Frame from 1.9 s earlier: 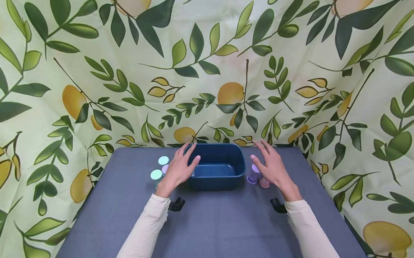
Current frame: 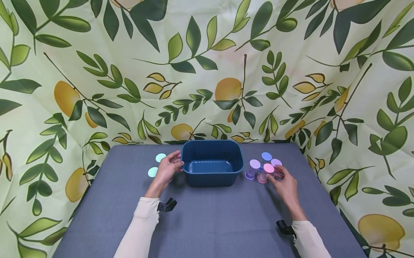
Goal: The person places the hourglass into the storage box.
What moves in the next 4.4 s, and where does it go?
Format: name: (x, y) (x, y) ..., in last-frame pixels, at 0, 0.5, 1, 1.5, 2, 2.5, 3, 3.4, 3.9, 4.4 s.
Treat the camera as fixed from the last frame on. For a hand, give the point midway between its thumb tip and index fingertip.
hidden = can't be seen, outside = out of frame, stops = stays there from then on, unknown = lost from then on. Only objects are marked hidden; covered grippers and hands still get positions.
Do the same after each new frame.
pink hourglass: (265, 174) (265, 174) (265, 175) (267, 177) (269, 175) (269, 170) (264, 164) (256, 159) (246, 154) (236, 151)
right hand: (276, 172) (273, 171) (272, 172) (274, 172) (276, 171) (277, 163) (271, 157) (262, 150) (250, 145) (239, 145)

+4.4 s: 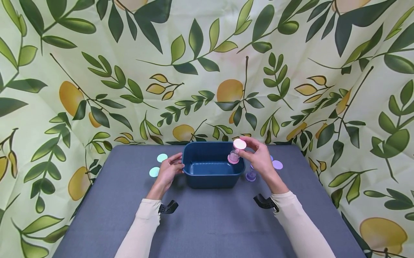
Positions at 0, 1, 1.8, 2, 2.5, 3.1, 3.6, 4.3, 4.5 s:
pink hourglass: (237, 151) (210, 149) (200, 153) (199, 154) (198, 157) (198, 159) stops
right hand: (240, 145) (211, 144) (201, 149) (200, 151) (198, 154) (198, 156) (199, 158) (203, 152) (210, 149)

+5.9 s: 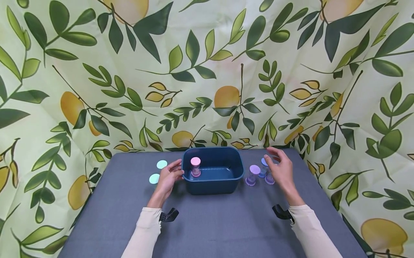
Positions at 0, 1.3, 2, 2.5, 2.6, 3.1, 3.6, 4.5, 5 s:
purple hourglass: (270, 178) (270, 178) (271, 173) (272, 174) (273, 174) (275, 171) (272, 165) (257, 156) (245, 153)
right hand: (271, 153) (282, 166) (279, 168) (279, 169) (280, 169) (284, 166) (283, 160) (269, 151) (254, 148)

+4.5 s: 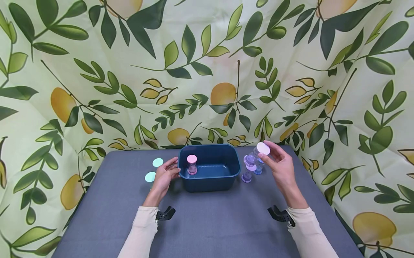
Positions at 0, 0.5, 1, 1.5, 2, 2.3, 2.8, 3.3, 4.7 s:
purple hourglass: (256, 154) (243, 151) (231, 149) (217, 151) (209, 153) (209, 152) (206, 156) (205, 159) (203, 164)
right hand: (265, 149) (251, 145) (237, 143) (221, 144) (211, 147) (210, 146) (206, 150) (204, 153) (203, 159)

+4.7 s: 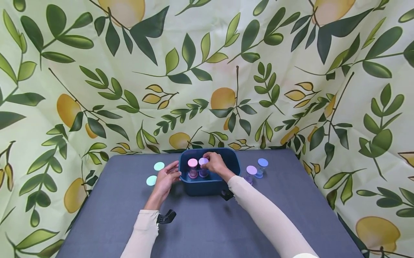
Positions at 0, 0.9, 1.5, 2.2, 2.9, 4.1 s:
right hand: (203, 163) (212, 155) (226, 153) (246, 153) (264, 155) (269, 164)

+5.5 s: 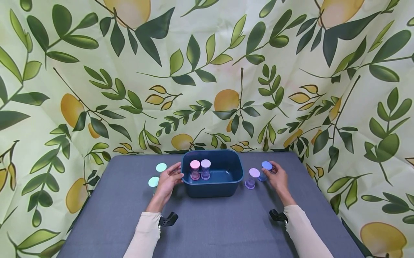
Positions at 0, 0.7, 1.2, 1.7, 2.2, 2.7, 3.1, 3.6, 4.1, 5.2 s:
blue hourglass: (265, 171) (269, 169) (271, 163) (270, 157) (263, 155) (252, 153) (242, 153) (231, 156) (224, 157) (219, 161)
right hand: (270, 167) (276, 164) (278, 157) (277, 151) (270, 148) (257, 146) (246, 147) (234, 149) (226, 151) (220, 155)

